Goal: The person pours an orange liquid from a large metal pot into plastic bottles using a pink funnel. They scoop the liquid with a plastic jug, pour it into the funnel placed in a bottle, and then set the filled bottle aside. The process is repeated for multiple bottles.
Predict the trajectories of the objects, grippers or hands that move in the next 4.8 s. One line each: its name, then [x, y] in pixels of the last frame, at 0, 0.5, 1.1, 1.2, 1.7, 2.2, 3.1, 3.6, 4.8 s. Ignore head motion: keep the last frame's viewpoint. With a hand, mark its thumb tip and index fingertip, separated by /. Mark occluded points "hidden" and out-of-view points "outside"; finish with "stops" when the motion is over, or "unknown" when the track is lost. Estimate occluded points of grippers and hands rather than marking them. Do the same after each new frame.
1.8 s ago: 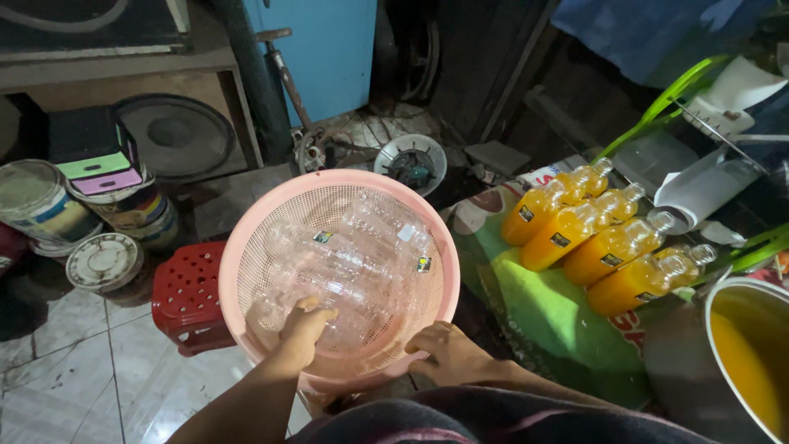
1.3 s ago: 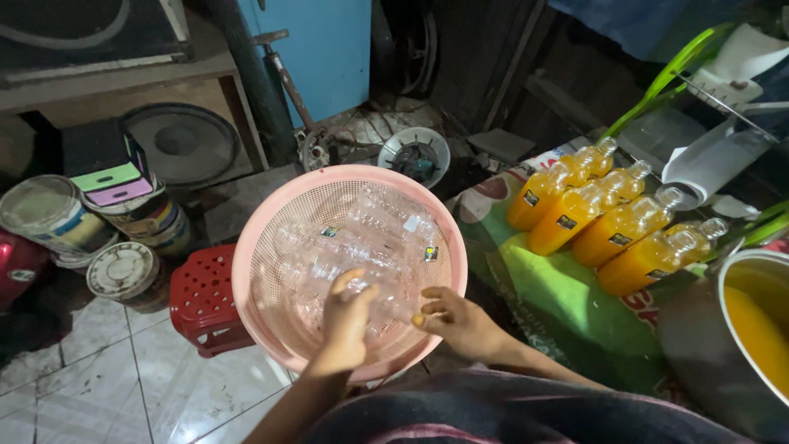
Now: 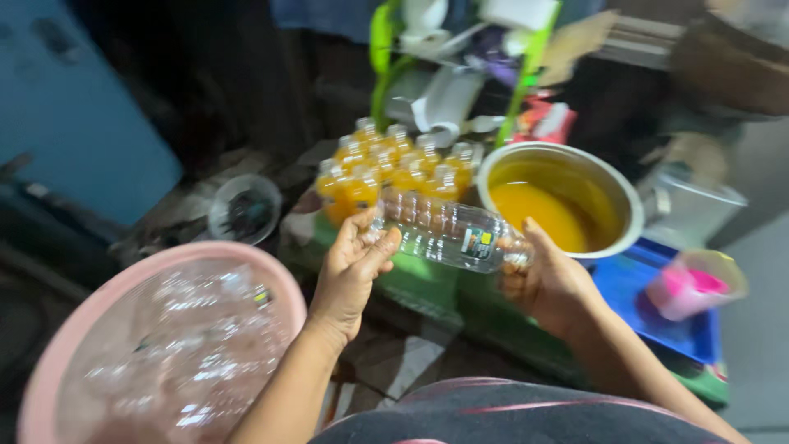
clear plastic bottle with label: [446, 233] [698, 280] [743, 212] [737, 201] [699, 226] [673, 252] [692, 258] [682, 261] [664, 270]
pink funnel: [693, 286] [693, 286] [693, 286] [693, 286] [693, 286] [693, 286] [697, 280] [706, 274] [757, 211]
left hand: [393, 239]/[382, 214] [596, 280]/[578, 262] [631, 238]/[626, 224] [622, 235]/[620, 227] [599, 250]/[598, 243] [619, 266]/[616, 254] [670, 290]/[658, 278] [693, 280]/[704, 261] [658, 294]/[659, 268]
right hand: [534, 225]/[504, 243] [755, 282]/[716, 297] outside outside [730, 230]/[749, 234] [664, 259]/[684, 251] [701, 302]/[703, 291] [719, 297]/[716, 287] [746, 283]/[755, 288]

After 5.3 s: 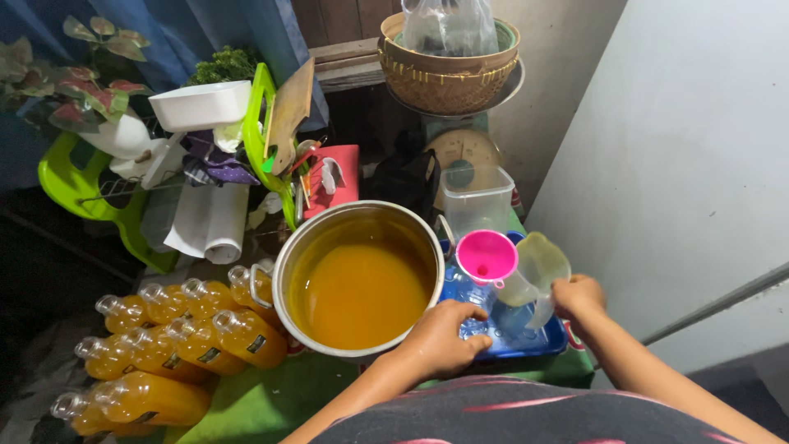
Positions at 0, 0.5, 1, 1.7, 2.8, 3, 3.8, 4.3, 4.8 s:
clear plastic bottle with label: [472, 305] [471, 312] [471, 312] [467, 302] [485, 291] stops
translucent plastic jug: [534, 271] [520, 150] [361, 183] [341, 240] [318, 271] [322, 284] [322, 292] [324, 291] [324, 297]
left hand: [487, 343]/[481, 320] [525, 233]/[516, 218] [356, 233]/[366, 236] [324, 265]/[332, 279] [326, 289]/[323, 285] [333, 303]/[336, 303] [332, 317]/[338, 314] stops
right hand: [553, 282]/[553, 286] [563, 180]/[576, 156] [537, 220]/[552, 199] [458, 303]/[480, 266] [404, 323]/[407, 313] [382, 297]/[397, 297] [377, 304]/[397, 309] stops

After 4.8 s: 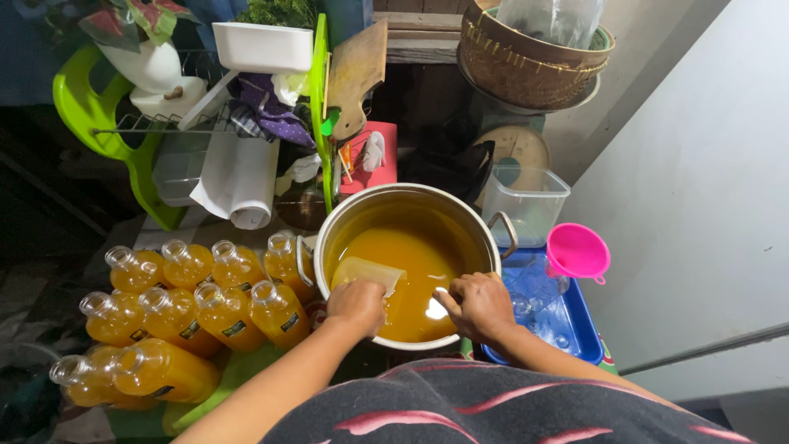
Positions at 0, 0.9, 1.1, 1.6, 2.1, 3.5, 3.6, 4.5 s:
pink funnel: [577, 252] [577, 252] [577, 252] [589, 248] [592, 250] [599, 251] stops
translucent plastic jug: [367, 279] [432, 249] [456, 235] [515, 214] [540, 210] [568, 213] stops
left hand: [376, 305]/[380, 303] [409, 235]/[409, 249] [437, 213]/[435, 229] [504, 185]/[491, 198] [543, 180]/[523, 184] [574, 182]/[559, 185] stops
right hand: [436, 294]/[453, 301] [577, 255]/[580, 248] [617, 273]/[614, 275] [593, 268]/[585, 283] [596, 272]/[588, 283] [599, 273]/[592, 287] stops

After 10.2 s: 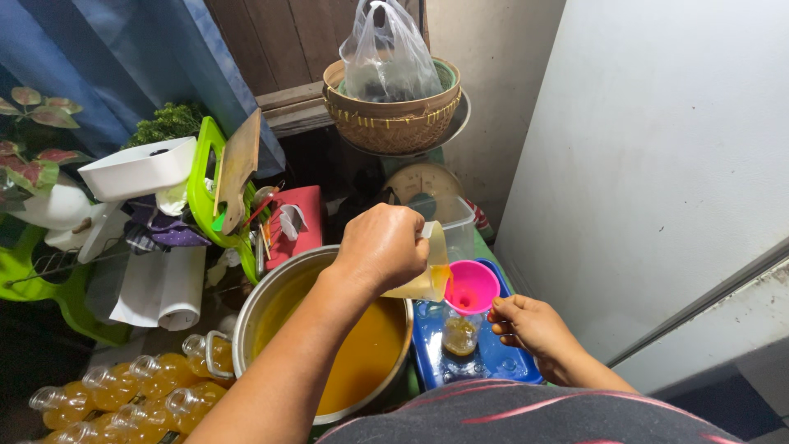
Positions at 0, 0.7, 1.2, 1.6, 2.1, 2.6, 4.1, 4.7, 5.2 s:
pink funnel: [471, 287] [470, 288] [470, 288] [470, 288] [470, 287] [470, 286] [468, 288] [470, 287] [454, 298]
translucent plastic jug: [415, 264] [415, 263] [414, 262] [416, 262] [417, 263] [415, 261] [405, 243] [415, 240] [342, 262]
left hand: [417, 242]/[415, 245] [419, 240]/[415, 245] [418, 241]/[416, 245] [421, 241]/[417, 246] [425, 244]/[420, 247] [428, 248]/[425, 248] [441, 255]/[442, 255] [447, 259]/[445, 262] [326, 254]/[320, 260]
right hand: [497, 300]/[494, 316] [495, 302]/[492, 317] [495, 302]/[491, 318] [495, 302]/[492, 318] [496, 301]/[491, 316] [495, 301]/[492, 316] [493, 301]/[491, 318] [496, 298]/[493, 314] [439, 304]/[441, 294]

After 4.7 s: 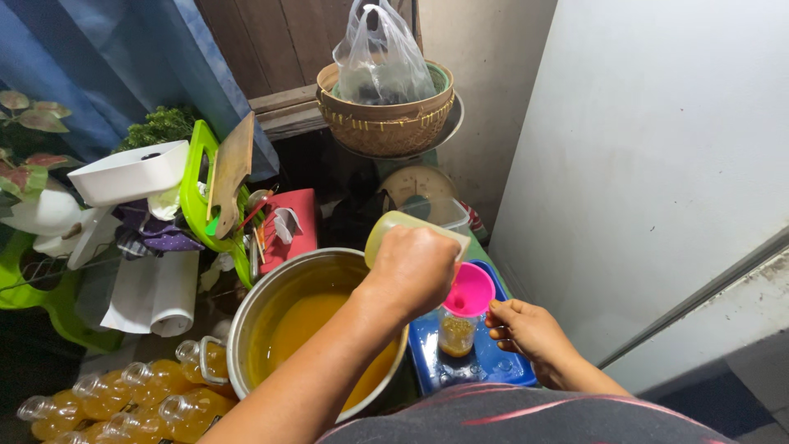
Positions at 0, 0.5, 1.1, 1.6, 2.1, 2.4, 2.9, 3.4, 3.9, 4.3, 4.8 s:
pink funnel: [467, 291] [452, 303] [452, 303] [452, 303] [452, 303] [452, 303] [452, 303] [452, 303] [460, 296] stops
translucent plastic jug: [413, 245] [339, 268] [281, 351] [288, 361] [291, 365] [299, 377] [311, 360] [320, 308] [351, 297] [370, 290] [391, 285]
left hand: [445, 265]/[442, 267] [324, 260]/[317, 266] [298, 370]/[305, 368] [305, 384]/[314, 379] [308, 384]/[316, 381] [314, 378]/[315, 378] [298, 346]/[298, 352] [298, 287]/[295, 298] [337, 273]/[330, 276] [366, 260]/[357, 264] [390, 256]/[383, 257]
right hand: [493, 302]/[490, 319] [437, 310]/[439, 300] [351, 382]/[365, 376] [348, 382]/[361, 378] [349, 381]/[363, 376] [349, 380]/[364, 377] [362, 350]/[366, 345] [491, 289]/[503, 281] [492, 306]/[488, 309] stops

